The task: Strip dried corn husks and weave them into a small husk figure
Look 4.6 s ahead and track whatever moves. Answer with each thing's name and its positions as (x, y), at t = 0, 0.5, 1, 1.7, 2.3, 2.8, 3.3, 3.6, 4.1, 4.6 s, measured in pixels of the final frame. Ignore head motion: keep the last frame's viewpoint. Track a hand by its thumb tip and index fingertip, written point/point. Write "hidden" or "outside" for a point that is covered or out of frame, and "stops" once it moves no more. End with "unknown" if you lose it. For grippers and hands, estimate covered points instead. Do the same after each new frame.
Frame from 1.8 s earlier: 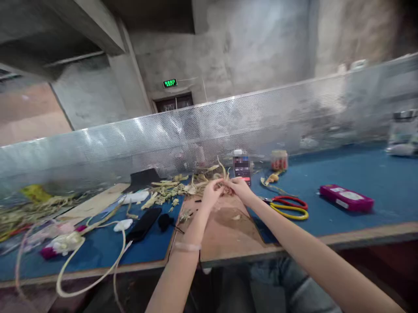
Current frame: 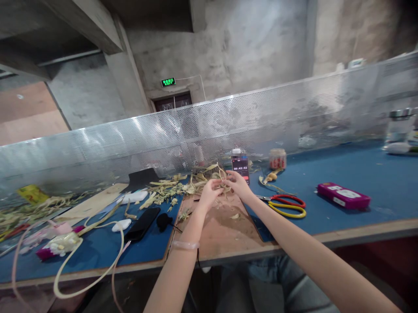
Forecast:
right hand: (224, 180)/(225, 172) (226, 180)/(227, 172) (225, 180)/(227, 172) (230, 173)/(226, 171) (226, 178)/(229, 183) (230, 180)/(235, 183) (227, 180)/(231, 183) (224, 181)/(228, 185) (221, 182)/(224, 185) (225, 178)/(227, 180)

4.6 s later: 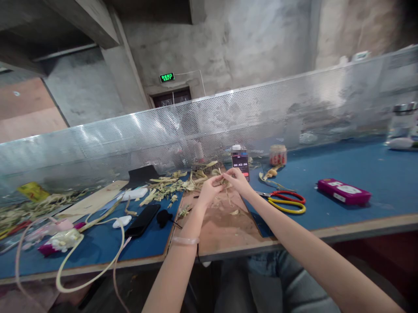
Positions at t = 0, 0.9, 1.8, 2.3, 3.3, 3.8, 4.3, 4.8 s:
left hand: (226, 186)/(225, 176) (222, 182)/(225, 176) (213, 181)/(216, 174) (208, 180)/(211, 172) (206, 178)/(209, 172) (210, 182)/(214, 182) (215, 180)/(215, 183) (214, 179)/(216, 184)
right hand: (225, 174)/(227, 177) (222, 177)/(223, 176) (226, 176)/(221, 169) (227, 181)/(220, 172) (227, 187)/(219, 170) stops

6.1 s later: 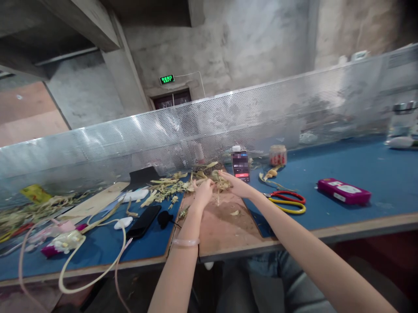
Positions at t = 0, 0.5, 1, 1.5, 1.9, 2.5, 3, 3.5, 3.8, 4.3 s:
left hand: (213, 186)/(215, 187) (214, 188)/(219, 187) (220, 187)/(218, 186) (222, 191)/(218, 187) (222, 194)/(217, 188) (224, 197)/(217, 189) (223, 191)/(219, 186) stops
right hand: (229, 188)/(217, 172) (231, 188)/(217, 172) (231, 187)/(218, 171) (230, 187)/(217, 171) (231, 188)/(218, 172) (229, 192)/(219, 171) (228, 190)/(220, 169) (230, 183)/(220, 176) (226, 186)/(216, 181) (225, 188)/(216, 179)

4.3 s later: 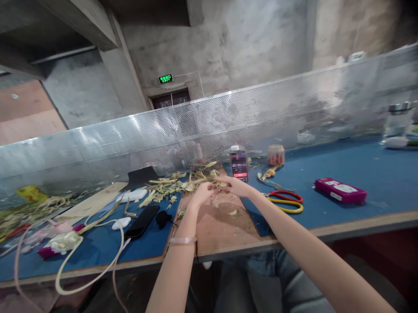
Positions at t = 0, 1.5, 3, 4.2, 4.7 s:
left hand: (220, 190)/(219, 192) (214, 186)/(216, 184) (217, 183)/(217, 182) stops

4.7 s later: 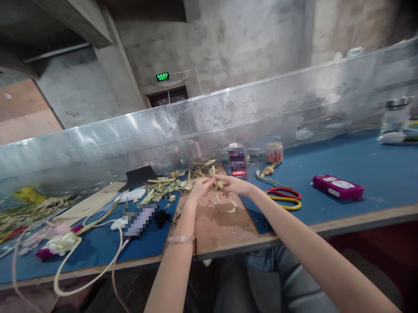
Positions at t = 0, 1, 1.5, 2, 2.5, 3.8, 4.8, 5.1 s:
left hand: (215, 180)/(216, 182) (216, 183)/(218, 182) (218, 185)/(218, 183) (218, 184)/(218, 184) (212, 179)/(212, 179) (211, 179)/(212, 179) (219, 188)/(220, 186) (222, 192)/(224, 189)
right hand: (224, 192)/(211, 175) (224, 191)/(212, 172) (223, 192)/(213, 171) (222, 195)/(214, 172) (215, 186)/(217, 183) (213, 187)/(215, 190) (218, 175)/(217, 181) (218, 184)/(218, 176)

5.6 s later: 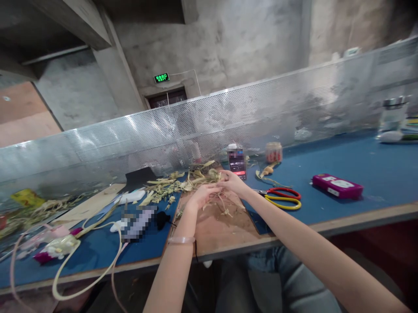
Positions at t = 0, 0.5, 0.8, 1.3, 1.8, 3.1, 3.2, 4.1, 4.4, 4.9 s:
woven corn husk figure: (217, 185) (217, 186) (216, 184) (217, 184) (217, 184) (213, 184) (213, 184) (210, 188) (210, 190) (211, 186)
left hand: (222, 191)/(224, 189) (223, 196)/(225, 194) (217, 187)/(218, 186) (215, 185)/(216, 184) (215, 186)/(216, 185) (212, 181)/(213, 179) (212, 182)/(212, 179) (207, 178)/(209, 179) (210, 182)/(210, 179) (210, 184)/(210, 181)
right hand: (218, 184)/(218, 172) (218, 183)/(222, 167) (218, 180)/(218, 180) (219, 184)/(223, 188) (222, 183)/(225, 186) (210, 189)/(211, 195) (209, 189)/(212, 197) (208, 194)/(213, 200) (208, 194)/(214, 200) (213, 183)/(214, 185)

